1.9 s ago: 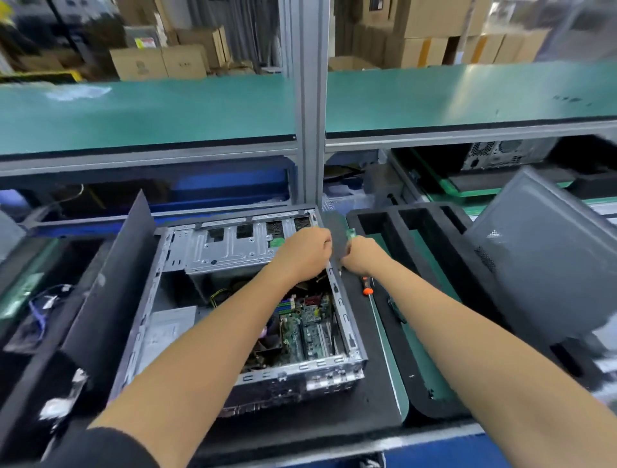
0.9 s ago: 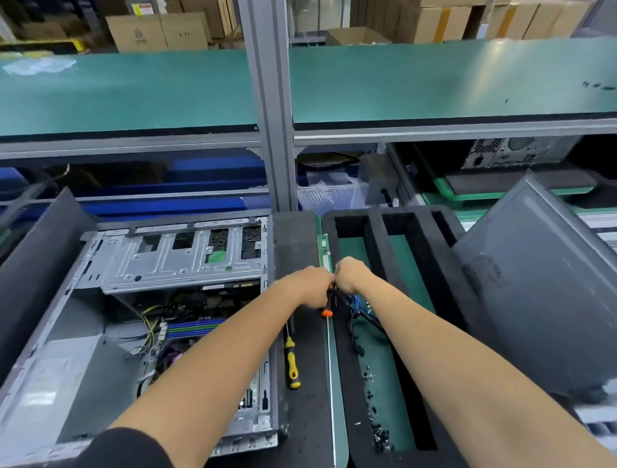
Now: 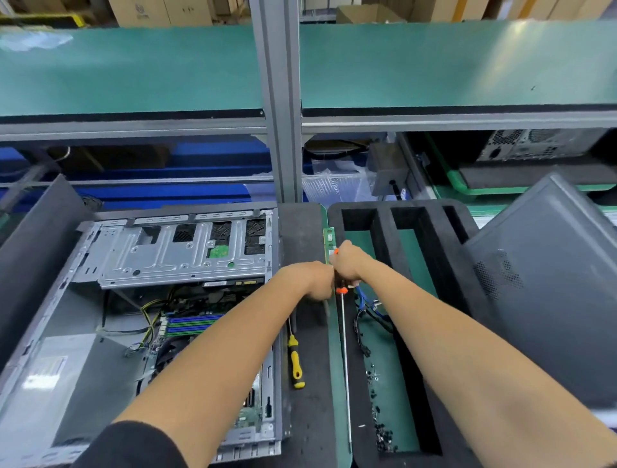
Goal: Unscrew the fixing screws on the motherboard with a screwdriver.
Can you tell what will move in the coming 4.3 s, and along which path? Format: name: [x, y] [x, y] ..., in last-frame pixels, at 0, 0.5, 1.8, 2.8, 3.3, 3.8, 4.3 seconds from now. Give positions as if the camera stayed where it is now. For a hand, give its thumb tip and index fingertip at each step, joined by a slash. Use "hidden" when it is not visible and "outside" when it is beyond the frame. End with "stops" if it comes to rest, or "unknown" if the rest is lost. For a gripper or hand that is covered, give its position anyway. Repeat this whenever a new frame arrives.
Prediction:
long screwdriver with orange and black handle: [342, 291] [347, 243] [27, 161] [8, 129] [69, 197] [45, 233] [32, 223]
cutting pliers with grey handles: [325, 304] [315, 292] hidden hidden hidden hidden hidden
left hand: [321, 288]/[325, 293] [337, 265]/[340, 271] [94, 276]/[100, 277] [93, 240]/[94, 250] [117, 264]/[111, 272] [117, 314]/[155, 314] [125, 318]/[124, 325]
right hand: [333, 257]/[339, 262] [338, 202]/[345, 208] outside outside outside [2, 192]/[19, 170] outside/[4, 147]

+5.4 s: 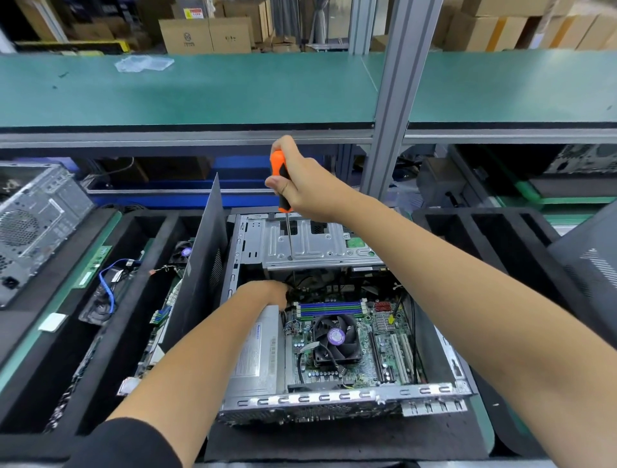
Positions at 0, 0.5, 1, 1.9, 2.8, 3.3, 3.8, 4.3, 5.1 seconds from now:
left hand: [276, 303]/[277, 300] [277, 303]/[287, 298] [280, 308]/[291, 290] [285, 310]/[292, 287] [282, 303]/[290, 287] [279, 303]/[295, 297] [281, 310]/[286, 309] [279, 311]/[288, 289] [282, 310]/[289, 299]

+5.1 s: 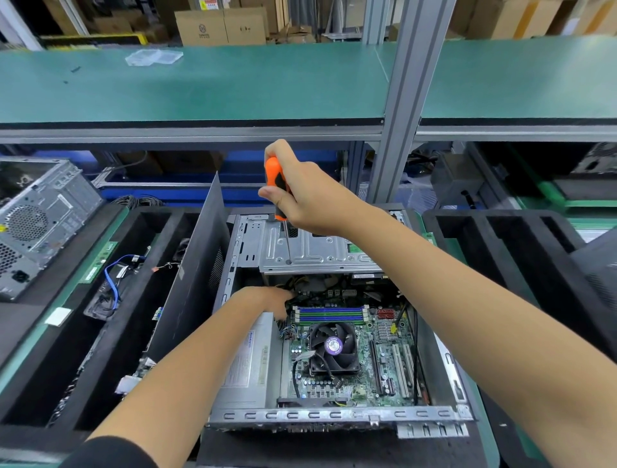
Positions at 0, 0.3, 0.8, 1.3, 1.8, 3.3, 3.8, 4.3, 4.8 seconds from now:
long screwdriver with orange and black handle: [282, 219] [285, 220] [283, 185] [291, 155] [286, 224] [280, 246] stops
left hand: [280, 314]/[288, 302] [276, 306]/[291, 292] [286, 302]/[283, 310] [292, 316]/[270, 312] [295, 294]/[290, 301] [295, 303]/[289, 306] stops
right hand: [260, 187]/[267, 165] [266, 185]/[272, 165] [262, 124]/[278, 118] [271, 53]/[297, 57] [251, 174]/[271, 165] [246, 211]/[259, 191] [247, 213]/[259, 193] [248, 212]/[264, 196] [247, 216]/[263, 197]

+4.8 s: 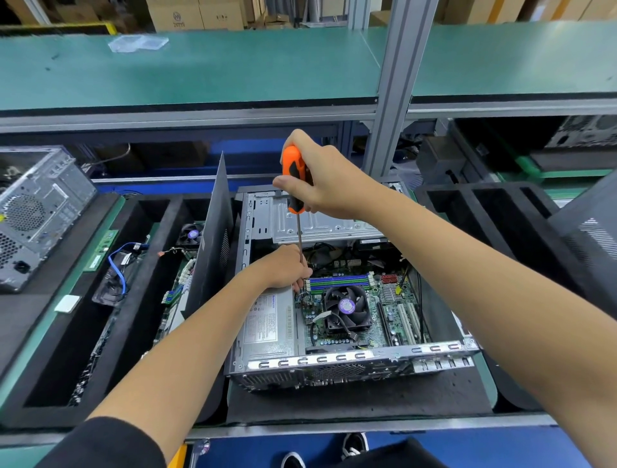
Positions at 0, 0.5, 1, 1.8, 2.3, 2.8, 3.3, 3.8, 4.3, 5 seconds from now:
long screwdriver with orange and black handle: [297, 211] [296, 213] [292, 217] [302, 217] [300, 212] [304, 213] [310, 209] [303, 210] [300, 211] [306, 210]
left hand: [309, 268]/[303, 274] [308, 267]/[302, 274] [307, 268]/[299, 280] [311, 258]/[308, 265] [309, 250]/[301, 268] [315, 253]/[303, 267] [309, 251]/[302, 265] [311, 248]/[296, 263] [308, 247]/[305, 257] [317, 251]/[298, 259]
right hand: [274, 177]/[287, 160] [274, 180]/[286, 164] [269, 179]/[290, 178] [299, 187]/[285, 185] [284, 177]/[284, 161] [287, 183]/[308, 178] [288, 153]/[313, 162] [302, 187]/[284, 178] [302, 186]/[288, 182] [314, 181]/[291, 185]

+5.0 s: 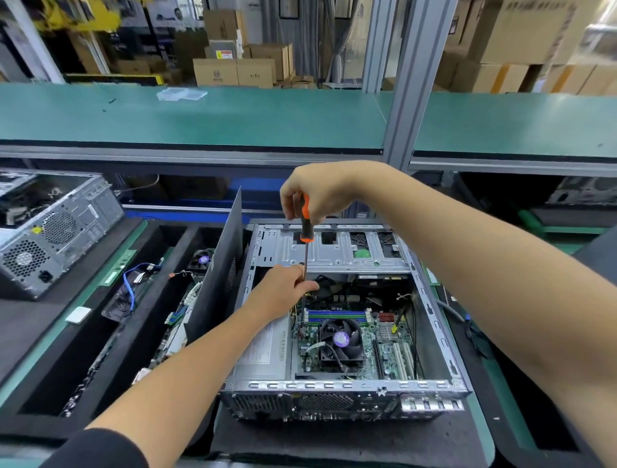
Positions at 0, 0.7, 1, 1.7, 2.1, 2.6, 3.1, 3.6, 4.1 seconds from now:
right hand: [314, 216]/[294, 217] [294, 213]/[291, 209] [306, 221]/[285, 214] [307, 217]/[289, 213] [280, 200]/[305, 200] [292, 215]/[285, 210] [310, 208]/[297, 213] [296, 212]/[290, 206] [291, 200]/[312, 199]

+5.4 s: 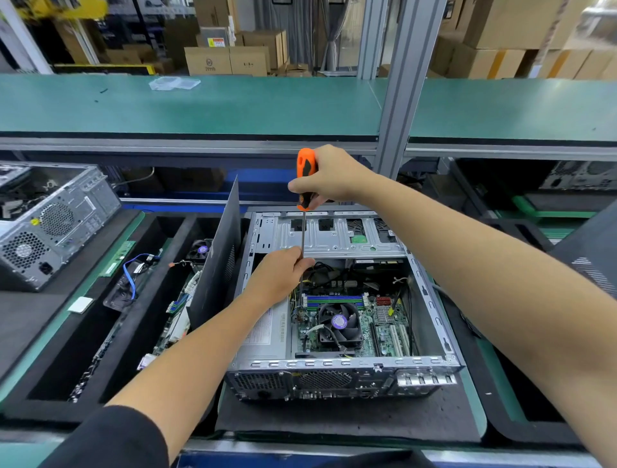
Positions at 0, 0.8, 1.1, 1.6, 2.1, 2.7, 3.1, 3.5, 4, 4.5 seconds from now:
long screwdriver with orange and black handle: [304, 208] [343, 179] [344, 174] [354, 169] [384, 157] [476, 148] [514, 213] [521, 251] [536, 198] [434, 152]
left hand: [311, 258]/[296, 268] [301, 287]/[307, 288] [308, 294]/[309, 290] [304, 284]/[310, 283] [317, 231]/[323, 237] [428, 232]/[430, 238] [496, 278]/[497, 281] [518, 328]/[508, 328] [514, 263]/[540, 265] [415, 227]/[438, 224]
right hand: [291, 187]/[310, 180] [339, 148]/[356, 151] [341, 143]/[357, 146] [355, 138]/[367, 142] [397, 121]/[406, 130] [461, 90]/[481, 98] [499, 178]/[518, 182] [506, 222]/[525, 225] [520, 149]/[538, 156] [417, 83]/[437, 90]

